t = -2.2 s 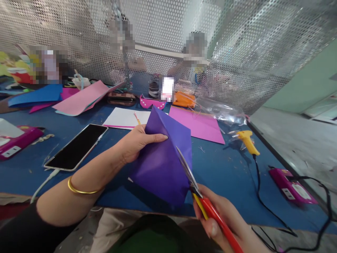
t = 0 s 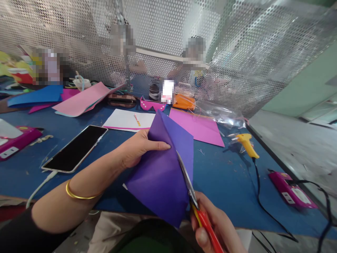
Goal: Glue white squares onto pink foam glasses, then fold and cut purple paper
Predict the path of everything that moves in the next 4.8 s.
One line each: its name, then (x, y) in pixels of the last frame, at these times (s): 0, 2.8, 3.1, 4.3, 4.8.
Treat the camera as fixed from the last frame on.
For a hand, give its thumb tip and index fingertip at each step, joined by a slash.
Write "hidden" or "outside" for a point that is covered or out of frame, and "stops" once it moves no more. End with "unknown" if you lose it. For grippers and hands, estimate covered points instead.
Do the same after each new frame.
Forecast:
scissors with red and yellow handles: (197, 208) (195, 198) (195, 197) (194, 193) (194, 193)
left hand: (173, 148)/(171, 140) (177, 152)/(174, 142) (176, 152)/(174, 143) (176, 147)/(176, 146) (176, 146)/(175, 146)
right hand: (197, 229)/(179, 201) (184, 206)/(181, 191) (184, 206)/(180, 189) (188, 209)/(183, 191) unknown

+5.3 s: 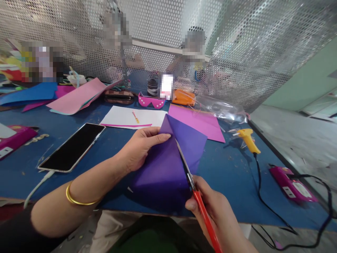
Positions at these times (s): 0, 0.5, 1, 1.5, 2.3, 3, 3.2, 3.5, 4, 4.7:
scissors with red and yellow handles: (195, 190) (193, 188) (192, 186) (192, 187) (192, 185) (190, 182) (190, 181) stops
large purple paper piece: (163, 169) (164, 173) (164, 174) (164, 175) (165, 177) (163, 178) (164, 177) (163, 177) (162, 182) (161, 182)
left hand: (173, 137)/(174, 134) (176, 139)/(175, 139) (176, 140)/(175, 140) (176, 141)/(175, 138) (175, 135)/(169, 140) (173, 134)/(168, 138) (172, 133)/(169, 137) stops
right hand: (185, 196)/(184, 185) (184, 203)/(183, 188) (185, 200)/(180, 184) (181, 193)/(181, 182) (180, 195)/(181, 181) (178, 185)/(179, 179) (178, 186)/(182, 185) (177, 188)/(182, 186) (175, 186)/(180, 181) (177, 183)/(180, 183)

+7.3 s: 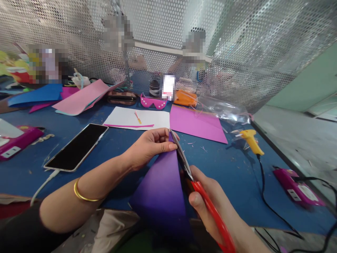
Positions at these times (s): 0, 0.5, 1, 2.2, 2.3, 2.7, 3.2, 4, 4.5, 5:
scissors with red and yellow handles: (193, 182) (201, 183) (197, 180) (194, 175) (194, 175) (192, 176) (192, 175) (222, 157) (210, 153) (214, 158)
large purple paper piece: (162, 187) (169, 187) (168, 188) (170, 182) (169, 181) (167, 182) (167, 182) (166, 181) (161, 180) (160, 178)
small purple paper triangle: hidden hidden hidden hidden hidden hidden hidden (183, 159) (180, 153) (175, 146)
left hand: (181, 147)/(178, 141) (178, 141)/(171, 142) (179, 140)/(174, 139) (176, 133)/(170, 139) (176, 133)/(169, 140) (176, 134)/(169, 140) (175, 133)/(168, 140) (165, 129)/(163, 132) (161, 132)/(161, 128) (162, 132)/(159, 128)
right hand: (187, 194)/(184, 190) (208, 185)/(188, 197) (193, 189)/(185, 187) (188, 191)/(183, 180) (187, 188)/(182, 180) (183, 184)/(182, 181) (180, 179)/(183, 181) (213, 157)/(205, 151) (206, 156)/(207, 147) (179, 155)/(178, 145)

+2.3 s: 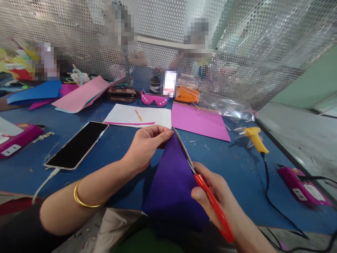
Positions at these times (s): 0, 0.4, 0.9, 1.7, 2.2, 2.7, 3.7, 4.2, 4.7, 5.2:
scissors with red and yellow handles: (196, 175) (195, 175) (194, 174) (226, 156) (213, 152) (219, 156) stops
large purple paper piece: (171, 184) (169, 184) (169, 184) (167, 180) (162, 179) (161, 177) (165, 146) (168, 126) (227, 93) (225, 95)
small purple paper triangle: hidden hidden hidden (185, 157) (181, 152) (177, 144) (182, 153) stops
left hand: (178, 131)/(171, 138) (177, 132)/(170, 138) (176, 131)/(169, 138) (166, 127)/(164, 130) (162, 130)/(162, 126) (163, 130)/(160, 126) (142, 107)/(140, 106) (165, 124)/(161, 120) (167, 127)/(165, 126) (164, 128)/(165, 126)
right hand: (190, 189)/(184, 179) (185, 184)/(184, 180) (182, 178)/(185, 180) (216, 156)/(208, 149) (208, 154)/(210, 146) (181, 153)/(179, 143) (183, 144)/(187, 153) (189, 136)/(192, 143) (227, 110)/(230, 113) unknown

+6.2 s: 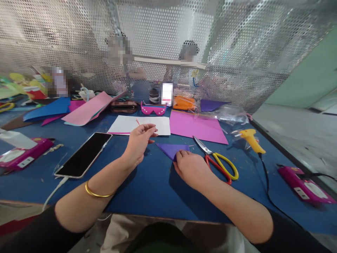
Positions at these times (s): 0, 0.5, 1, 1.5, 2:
small purple paper triangle: (174, 151) (175, 151) (174, 152) (174, 154) (182, 136)
left hand: (157, 127)/(157, 127) (159, 129)/(158, 128) (160, 132)/(160, 131) (165, 146)/(162, 148) (166, 131)/(164, 132)
right hand: (176, 162)/(178, 159) (177, 162)/(180, 162) (177, 160)/(183, 152) (176, 162)/(182, 150) (194, 145)/(188, 144)

